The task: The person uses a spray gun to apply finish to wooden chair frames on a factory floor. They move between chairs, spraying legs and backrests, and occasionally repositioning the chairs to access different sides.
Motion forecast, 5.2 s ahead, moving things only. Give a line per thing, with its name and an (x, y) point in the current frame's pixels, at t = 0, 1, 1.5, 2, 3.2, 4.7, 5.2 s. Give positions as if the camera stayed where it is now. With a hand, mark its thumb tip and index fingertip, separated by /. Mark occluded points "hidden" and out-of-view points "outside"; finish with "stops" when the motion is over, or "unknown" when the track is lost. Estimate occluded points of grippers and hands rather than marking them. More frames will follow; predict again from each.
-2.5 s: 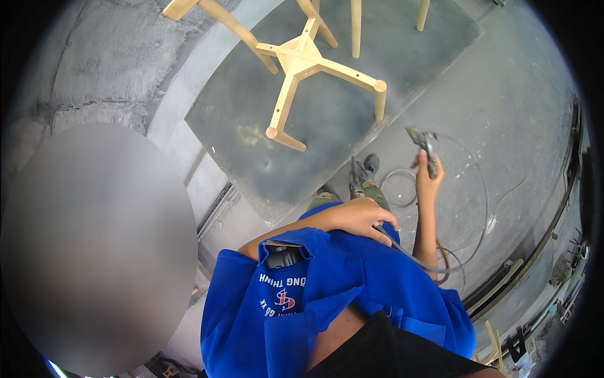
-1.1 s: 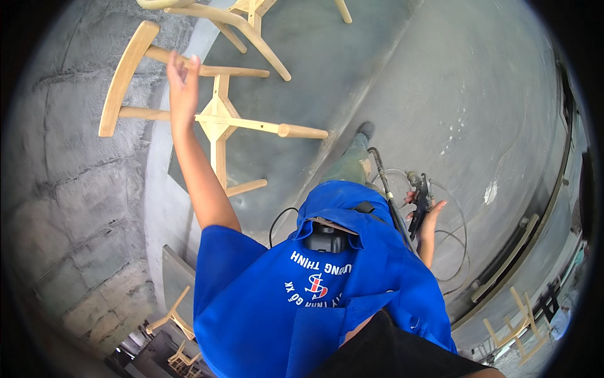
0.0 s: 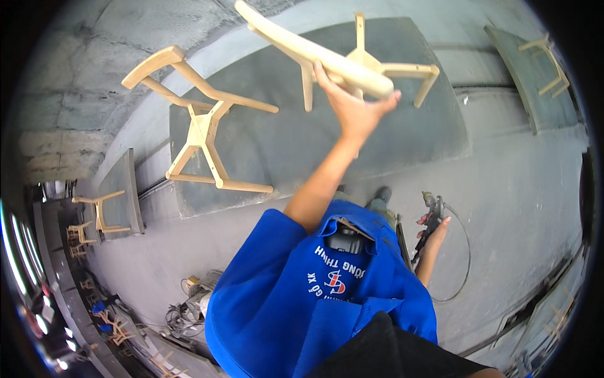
metal spray gun: (433, 212) (465, 122) (504, 183) (481, 247) (410, 242) (370, 171) (378, 103)
light wooden chair frame: (361, 66) (377, 91) (371, 98) (374, 98) (360, 104) (350, 96) (365, 115)
grey and brown spray hoses: (406, 250) (460, 184) (464, 259) (438, 301) (459, 305) (437, 219) (467, 213)
left hand: (397, 94)/(313, 61) (281, 107)/(227, 66) (249, 52)/(233, 39) (254, 18)/(231, 20) (255, 12)/outside (235, 11)/(220, 5) (232, 41)/(237, 27)
right hand: (448, 217)/(431, 212) (480, 116)/(463, 117) (521, 182)/(502, 174) (496, 248)/(480, 242) (419, 258)/(411, 238) (369, 181)/(363, 166) (386, 125)/(373, 97)

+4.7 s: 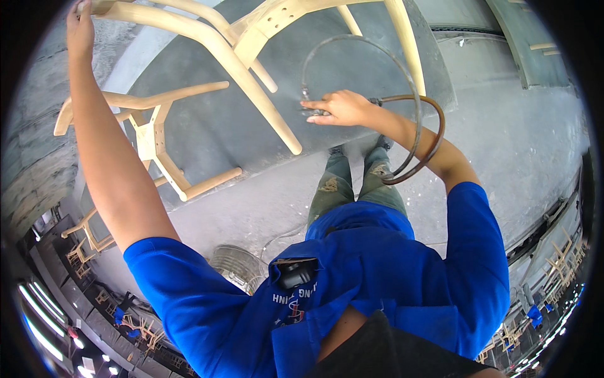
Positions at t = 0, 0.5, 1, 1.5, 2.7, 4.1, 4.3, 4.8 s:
metal spray gun: (313, 108) (248, 1) (342, 33) (497, 173) (490, 83) (335, 75) (349, 105) (355, 59)
light wooden chair frame: (264, 21) (275, 36) (268, 27) (396, 16) (456, 64) outside outside outside
grey and brown spray hoses: (417, 161) (467, 169) (470, 205) (460, 257) (491, 188) (356, 166) (361, 179) (373, 169)
right hand: (312, 122)/(303, 103) (270, 28)/outside (372, 49)/(338, 20) (518, 180)/(493, 161) (509, 88)/(486, 75) (353, 61)/(330, 68) (362, 97)/(343, 104) (364, 70)/(349, 60)

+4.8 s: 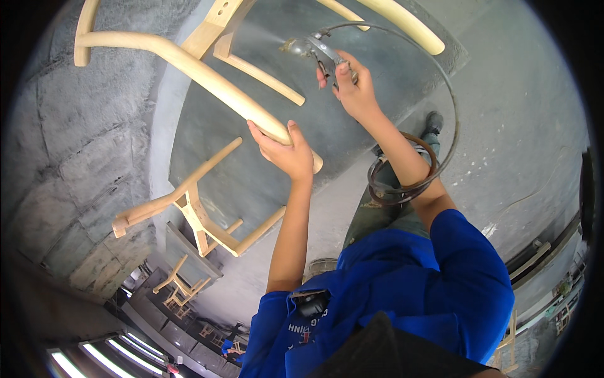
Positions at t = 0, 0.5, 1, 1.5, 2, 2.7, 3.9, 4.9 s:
metal spray gun: (321, 53) (302, 88) (349, 59) (338, 21) hidden (26, 273) hidden (507, 80)
light wooden chair frame: (219, 17) (212, 22) (208, 20) (208, 31) (241, 35) (247, 39) (290, 46) (313, 4)
grey and brown spray hoses: (408, 192) (397, 183) (428, 255) (438, 262) (446, 281) outside (555, 277) (499, 204)
left hand: (293, 123)/(250, 122) (283, 120)/(241, 120) (286, 122)/(244, 121) (304, 129)/(263, 126) (343, 150)/(305, 144) (352, 148)/(317, 143) (371, 156)/(348, 152) (448, 167)/(448, 166)
right hand: (336, 64)/(320, 57) (296, 103)/(306, 78) (341, 94)/(353, 60) (340, 37)/(342, 25) unknown

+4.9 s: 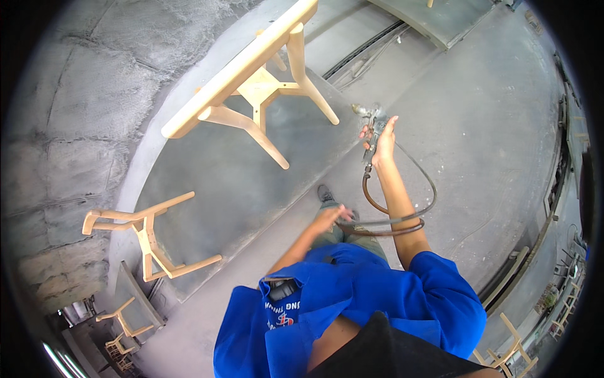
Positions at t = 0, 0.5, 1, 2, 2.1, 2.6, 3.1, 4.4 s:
metal spray gun: (375, 125) (379, 153) (340, 156) (301, 209) (248, 222) (254, 35) (319, 199) (392, 149)
light wooden chair frame: (258, 87) (258, 87) (258, 87) (258, 87) (258, 87) (258, 87) (252, 93) (267, 98)
grey and brown spray hoses: (389, 227) (386, 251) (364, 256) (305, 321) (286, 331) (274, 329) (321, 311) (395, 266)
left hand: (339, 204)/(345, 208) (342, 246)/(338, 232) (328, 256)/(328, 235) (284, 293)/(303, 274) (275, 298)/(300, 277) (246, 286)/(271, 257) (182, 137)/(176, 119) (333, 167)/(331, 155)
right hand: (399, 117)/(372, 122) (393, 144)/(378, 150) (363, 150)/(335, 158) (328, 222)/(296, 175) (252, 241)/(250, 187) (210, 9)/(288, 50) (326, 214)/(334, 183) (429, 183)/(400, 126)

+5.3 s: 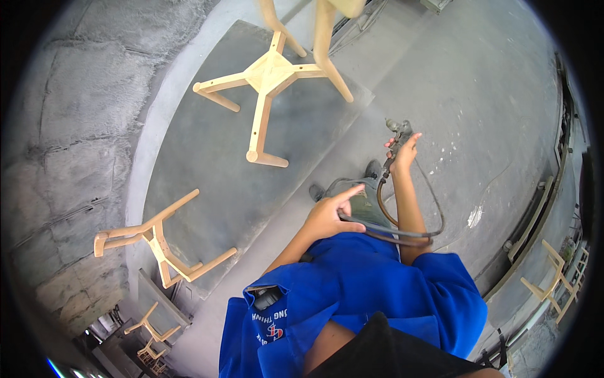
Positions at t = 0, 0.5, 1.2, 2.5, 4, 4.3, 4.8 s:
metal spray gun: (400, 138) (369, 159) (318, 175) (326, 132) (375, 74) (365, 74) (383, 150)
light wooden chair frame: (269, 73) (269, 73) (269, 73) (269, 73) (269, 73) (269, 93) (263, 124)
grey and brown spray hoses: (401, 236) (365, 264) (354, 245) (319, 212) (388, 186) (389, 185) (409, 223)
left hand: (361, 231)/(360, 188) (335, 260)/(352, 228) (325, 250)/(330, 222) (307, 213)/(303, 190) (298, 150)/(281, 140) (260, 146)/(256, 153) (270, 183)/(273, 189)
right hand: (420, 134)/(399, 134) (398, 158)/(366, 151) (335, 161)/(317, 177) (347, 138)/(322, 131) (394, 47)/(365, 51) (381, 62)/(361, 72) (392, 136)/(382, 152)

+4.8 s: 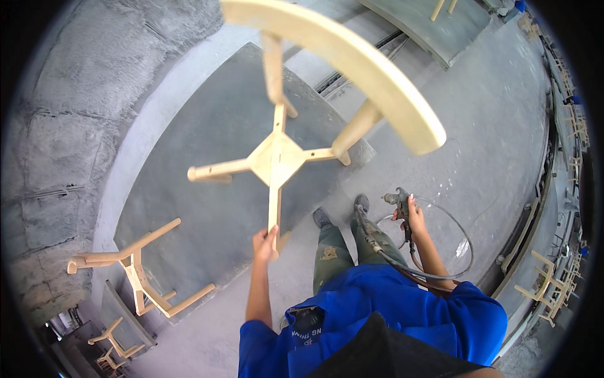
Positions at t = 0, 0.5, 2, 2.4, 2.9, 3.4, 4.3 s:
metal spray gun: (401, 205) (411, 189) (372, 172) (302, 168) (311, 167) (341, 150) (243, 131)
light wooden chair frame: (277, 159) (244, 210) (233, 143) stops
grey and brown spray hoses: (420, 276) (432, 269) (422, 242) (381, 219) (369, 219) (424, 223) (376, 245)
left hand: (277, 226)/(277, 231) (278, 256)/(285, 254) (373, 210)/(370, 229) (351, 220)/(346, 231) (338, 220)/(334, 227) (379, 240)/(361, 231) (336, 283)/(318, 282)
right hand: (413, 193)/(399, 205) (426, 181)/(405, 188) (366, 169)/(365, 176) (308, 155)/(296, 161) (317, 157)/(308, 159) (348, 140)/(338, 154) (247, 116)/(238, 135)

